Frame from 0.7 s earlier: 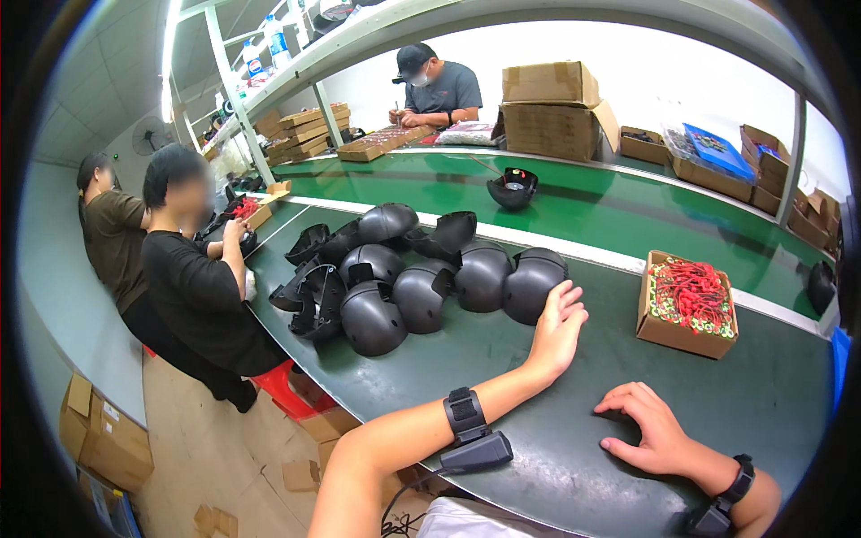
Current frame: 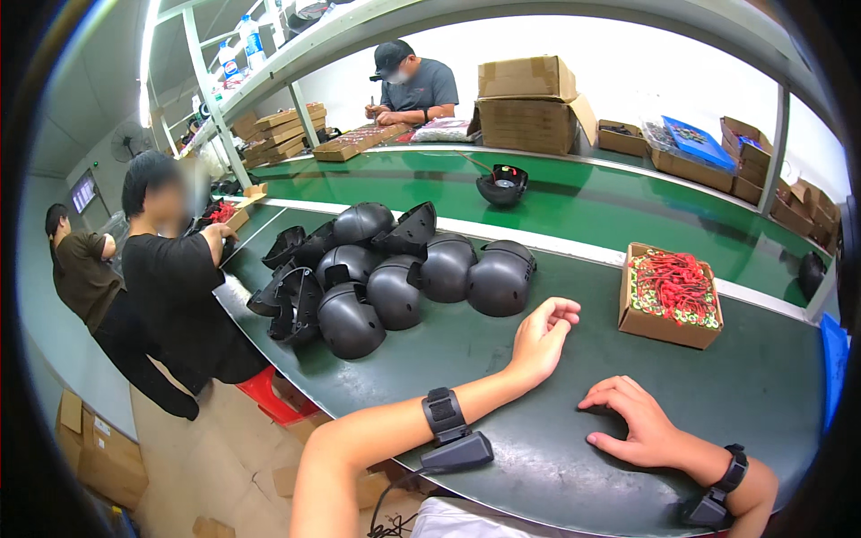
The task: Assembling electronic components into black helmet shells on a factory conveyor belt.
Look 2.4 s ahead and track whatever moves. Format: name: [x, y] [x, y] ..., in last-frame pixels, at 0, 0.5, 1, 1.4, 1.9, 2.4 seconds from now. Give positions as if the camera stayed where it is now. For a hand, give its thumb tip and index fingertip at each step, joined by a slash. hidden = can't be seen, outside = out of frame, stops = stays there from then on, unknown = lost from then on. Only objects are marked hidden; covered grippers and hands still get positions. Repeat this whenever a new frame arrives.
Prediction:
black helmet shell with wired components: [502, 186] [502, 186] [521, 186] [547, 211] [576, 348] [584, 394]
left hand: [562, 320]/[571, 303] [573, 332]/[573, 343] [555, 306]/[557, 321] [563, 296]/[568, 310] [575, 303]/[585, 295] [603, 386]/[610, 356]
right hand: [592, 441]/[587, 407] [568, 290]/[565, 254] [521, 203]/[528, 186] [550, 218]/[557, 202] [579, 375]/[592, 351] [652, 366]/[651, 351]

